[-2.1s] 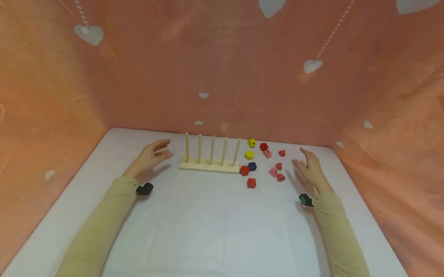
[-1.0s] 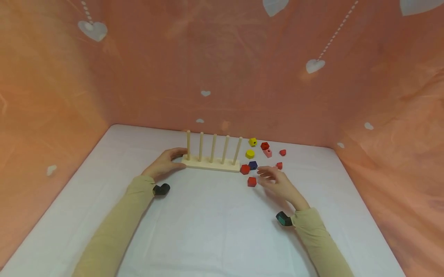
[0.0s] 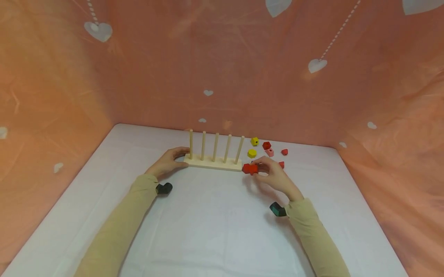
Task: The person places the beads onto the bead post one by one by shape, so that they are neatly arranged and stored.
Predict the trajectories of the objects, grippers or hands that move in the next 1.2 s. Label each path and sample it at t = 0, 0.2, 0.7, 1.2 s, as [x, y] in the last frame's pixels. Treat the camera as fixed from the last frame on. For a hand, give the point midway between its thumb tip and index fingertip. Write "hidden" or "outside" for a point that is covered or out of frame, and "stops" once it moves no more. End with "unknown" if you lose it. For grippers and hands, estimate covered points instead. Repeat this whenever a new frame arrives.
red cube bead: [254, 168] [250, 164] [241, 143] [218, 131]
right hand: [249, 171] [247, 166] [235, 146] [212, 133]

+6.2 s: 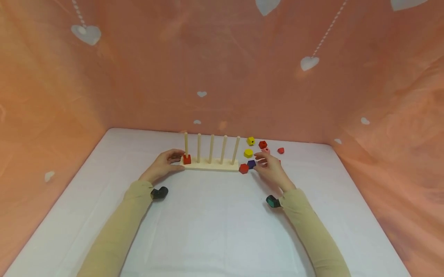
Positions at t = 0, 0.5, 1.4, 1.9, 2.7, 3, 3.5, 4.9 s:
dark blue cube bead: [252, 164] [252, 164] [254, 161] [256, 129] [199, 125] [189, 128] [188, 131] [186, 156]
right hand: [251, 162] [248, 162] [250, 161] [252, 130] [197, 124] [186, 127] [185, 132] [185, 155]

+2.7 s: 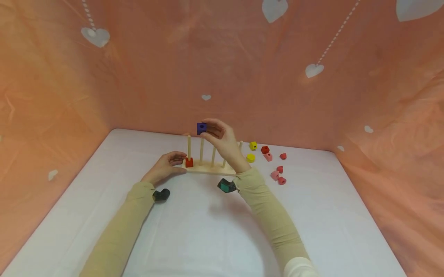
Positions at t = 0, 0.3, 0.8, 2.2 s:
dark blue cube bead: [202, 129] [192, 130] [191, 134] [188, 158]
right hand: [200, 127] [190, 129] [189, 134] [187, 157]

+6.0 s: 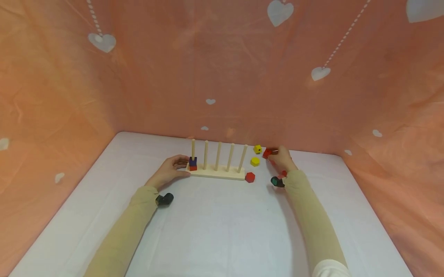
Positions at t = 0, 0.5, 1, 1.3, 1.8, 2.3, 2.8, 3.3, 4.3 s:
red cube bead: [267, 154] [269, 136] [246, 125] [223, 127] [198, 138] [194, 137] [193, 142] [192, 152] [192, 158]
right hand: [265, 152] [267, 135] [244, 124] [221, 126] [196, 136] [191, 135] [190, 140] [192, 151] [206, 167]

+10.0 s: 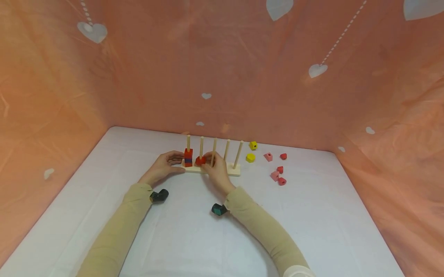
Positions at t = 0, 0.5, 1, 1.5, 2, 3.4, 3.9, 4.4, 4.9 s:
yellow hexagonal bead: [250, 158] [250, 158] [250, 158] [250, 158] [251, 158] [249, 161] [253, 160] [255, 148] [240, 133]
right hand: [200, 160] [206, 163] [219, 165] [250, 153] [252, 154] [246, 160] [248, 160] [251, 148] [237, 133]

